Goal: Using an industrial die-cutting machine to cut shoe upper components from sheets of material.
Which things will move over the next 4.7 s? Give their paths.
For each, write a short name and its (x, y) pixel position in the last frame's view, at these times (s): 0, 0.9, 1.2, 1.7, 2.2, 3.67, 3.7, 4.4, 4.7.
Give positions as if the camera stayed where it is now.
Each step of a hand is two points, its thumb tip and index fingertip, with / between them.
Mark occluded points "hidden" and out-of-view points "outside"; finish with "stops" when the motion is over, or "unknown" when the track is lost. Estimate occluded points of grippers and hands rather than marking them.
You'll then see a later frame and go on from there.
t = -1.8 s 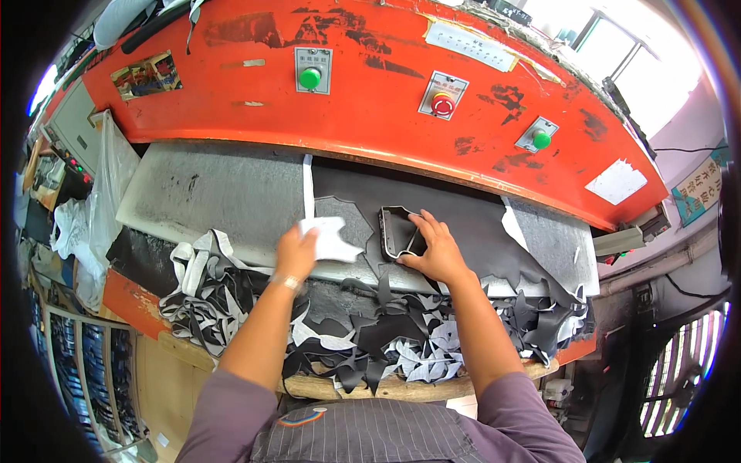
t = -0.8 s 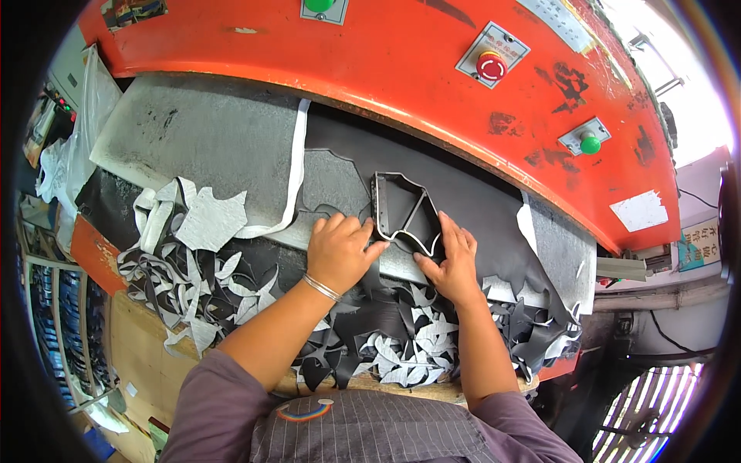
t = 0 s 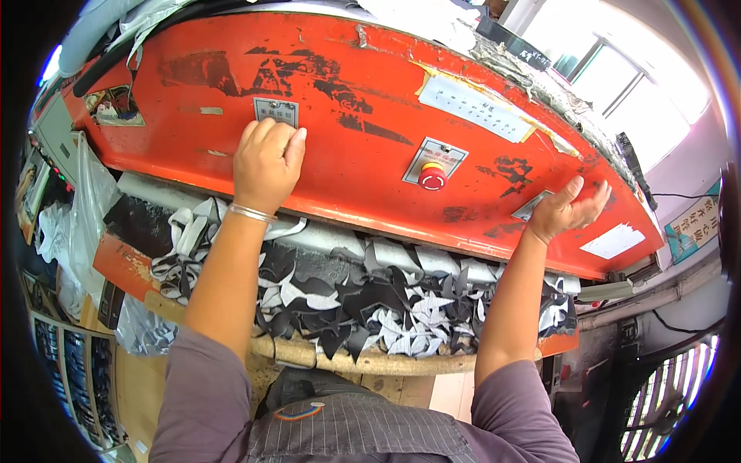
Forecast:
metal cutting die: hidden hidden (381, 214) (386, 246) (429, 220) (435, 224) (436, 223) hidden hidden
black and white cut shoe piece: hidden hidden hidden (373, 237) (375, 215) (314, 211) stops
sliding press table with grey cutting board: (336, 278) (350, 282) (362, 273) (362, 273) (362, 273) (362, 273) (362, 273) (362, 273) (355, 282)
left hand: (302, 137)/(294, 146) (366, 372)/(366, 354) (365, 245)/(359, 225) (385, 229)/(367, 190) (388, 220)/(370, 204) (423, 243)/(417, 230) (423, 243)/(417, 230) (292, 171)/(282, 189) (390, 377)/(392, 356)
right hand: (579, 186)/(603, 187) (395, 366)/(393, 343) (389, 241)/(397, 207) (408, 269)/(408, 235) (434, 243)/(446, 213) (451, 253)/(462, 220) (451, 253)/(462, 220) (549, 208)/(578, 202) (407, 377)/(413, 349)

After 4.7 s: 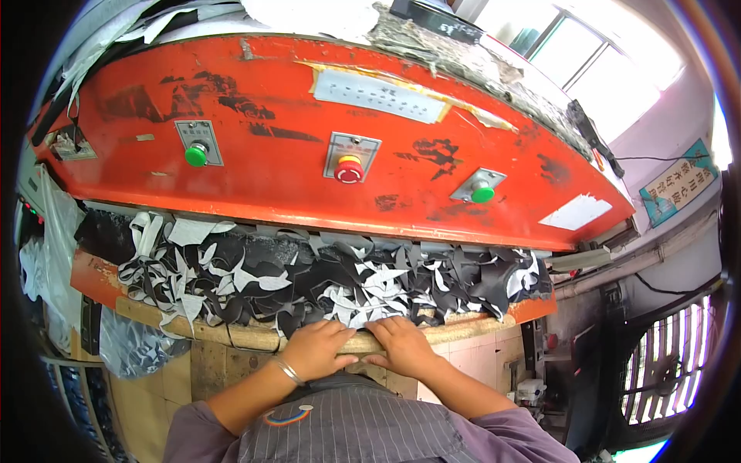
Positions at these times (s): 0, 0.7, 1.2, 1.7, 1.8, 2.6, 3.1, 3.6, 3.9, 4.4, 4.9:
metal cutting die: hidden (393, 187) (410, 199) (442, 208) (444, 205) (453, 204) (458, 197) (457, 200) (460, 207) hidden hidden
black and white cut shoe piece: hidden hidden (365, 191) (389, 187) (389, 186) (323, 193) stops
sliding press table with grey cutting board: (318, 266) (343, 263) (343, 263) (343, 263) (343, 263) (343, 263) (343, 263) (343, 263) (343, 263) (343, 263) (350, 257)
left hand: (348, 353)/(348, 332) (351, 219)/(347, 196) (350, 200)/(352, 172) (391, 196)/(376, 202) (386, 196)/(374, 203) (419, 219)/(410, 193) (420, 208)/(419, 183) (424, 212)/(420, 188) (308, 145)/(305, 145) (286, 207)/(275, 224) (403, 331)/(395, 328)
right hand: (368, 353)/(370, 324) (386, 248)/(391, 213) (412, 231)/(410, 204) (448, 231)/(442, 205) (449, 229)/(447, 199) (463, 225)/(470, 199) (463, 218)/(469, 194) (463, 225)/(470, 199) (469, 216)/(485, 190) (450, 263)/(460, 252) (435, 338)/(436, 318)

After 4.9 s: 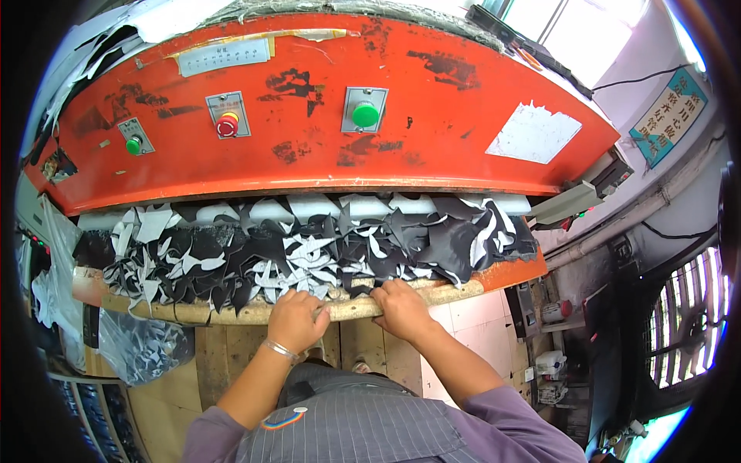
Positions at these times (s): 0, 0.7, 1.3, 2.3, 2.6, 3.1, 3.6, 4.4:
metal cutting die: hidden (382, 179) (401, 191) (343, 160) (345, 158) (345, 154) (341, 150) (345, 148)
black and white cut shoe piece: hidden hidden (389, 197) (321, 275) stops
left hand: (328, 311)/(320, 309) (357, 185)/(353, 168) (399, 195)/(399, 189) (314, 251)/(299, 237) (326, 196)/(305, 171) (324, 182)/(306, 152) (324, 182)/(314, 156) (332, 193)/(328, 172)
right hand: (380, 320)/(376, 297) (407, 199)/(389, 174) (408, 211)/(397, 197) (367, 174)/(355, 162) (371, 170)/(363, 141) (377, 173)/(369, 151) (348, 185)/(354, 174) (359, 168)/(357, 145)

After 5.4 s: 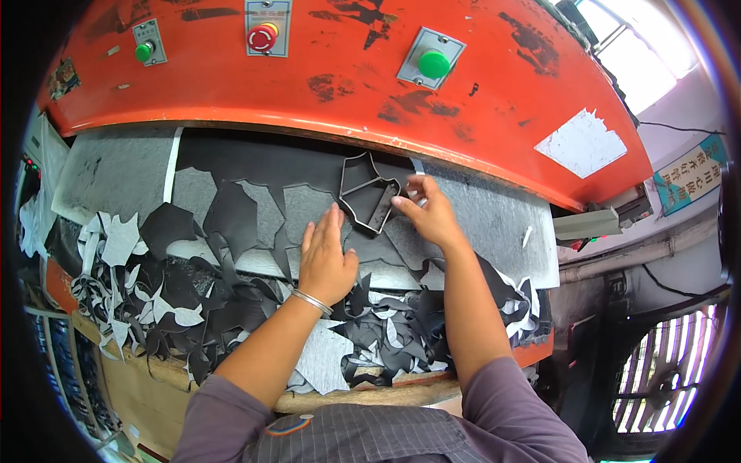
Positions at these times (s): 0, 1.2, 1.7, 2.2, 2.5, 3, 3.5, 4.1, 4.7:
metal cutting die: (368, 192) (389, 181) (383, 188) (362, 255) (364, 236) (367, 213) (369, 197) (413, 299) (396, 359)
black and white cut shoe piece: (323, 357) (323, 357) (323, 357) (323, 357) (323, 357) (323, 358) (296, 370) hidden hidden
black and white cut shoe piece: hidden hidden hidden hidden hidden hidden hidden (397, 291) (269, 242)
sliding press table with grey cutting board: (303, 275) (303, 275) (303, 275) (303, 275) (303, 275) (307, 278) (143, 283) stops
left hand: (350, 252)/(331, 205) (337, 226)/(326, 179) (343, 233)/(329, 184) (87, 129)/(100, 132) (135, 239)/(141, 252) (328, 364)/(306, 315) (282, 371)/(281, 354) (396, 303)/(398, 286) (258, 238)/(235, 221)
right hand: (398, 200)/(411, 187) (395, 205)/(407, 183) (398, 211)/(409, 188) (427, 169)/(457, 158) (367, 318)/(390, 308) (351, 407)/(357, 390) (343, 231)/(386, 195) (412, 307)/(397, 284) (390, 390)/(402, 349)

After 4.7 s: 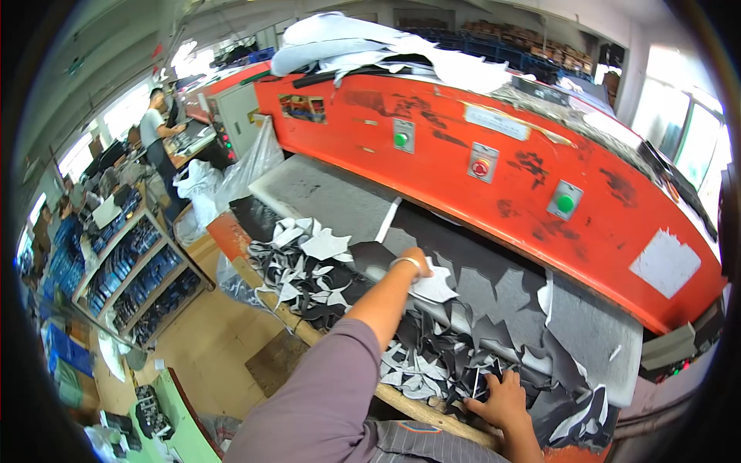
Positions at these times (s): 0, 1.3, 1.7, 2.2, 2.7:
black and white cut shoe piece: (325, 244) (346, 269) (303, 254) (335, 362) (228, 387)
black sheet with white backing: (475, 257) (412, 254) (447, 262) stops
left hand: (431, 277)/(418, 262) (340, 261)/(337, 250) (299, 258)/(293, 250) (327, 360)/(329, 331) (213, 405)/(212, 393)
right hand: (466, 405)/(489, 381) (409, 267)/(428, 253) (444, 310)/(454, 294) (434, 326)/(439, 307) (416, 320)/(415, 297)

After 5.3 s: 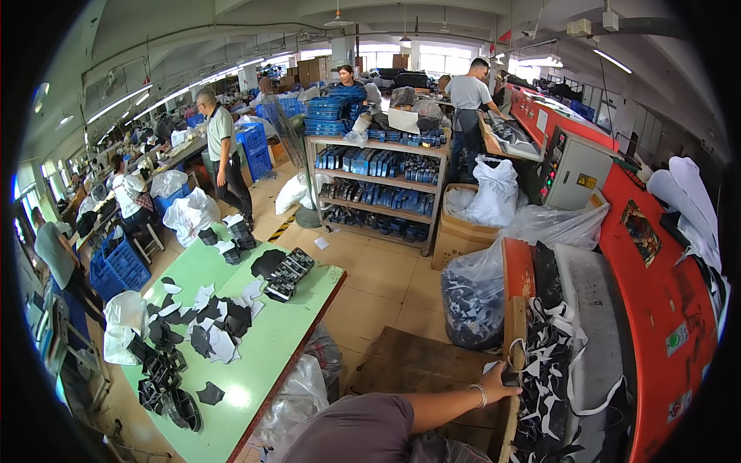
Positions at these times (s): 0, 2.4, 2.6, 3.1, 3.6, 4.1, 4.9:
metal cutting die: hidden hidden hidden outside outside outside (586, 368)
black sheet with white backing: (602, 434) (599, 422) (585, 439) (598, 416) (592, 415) (600, 399) (607, 395)
left hand: (519, 389)/(506, 359) (587, 382)/(593, 380) (578, 377)/(590, 375) (554, 337)/(573, 337) (578, 349)/(569, 339) (584, 346)/(587, 342) (577, 345)/(594, 333)

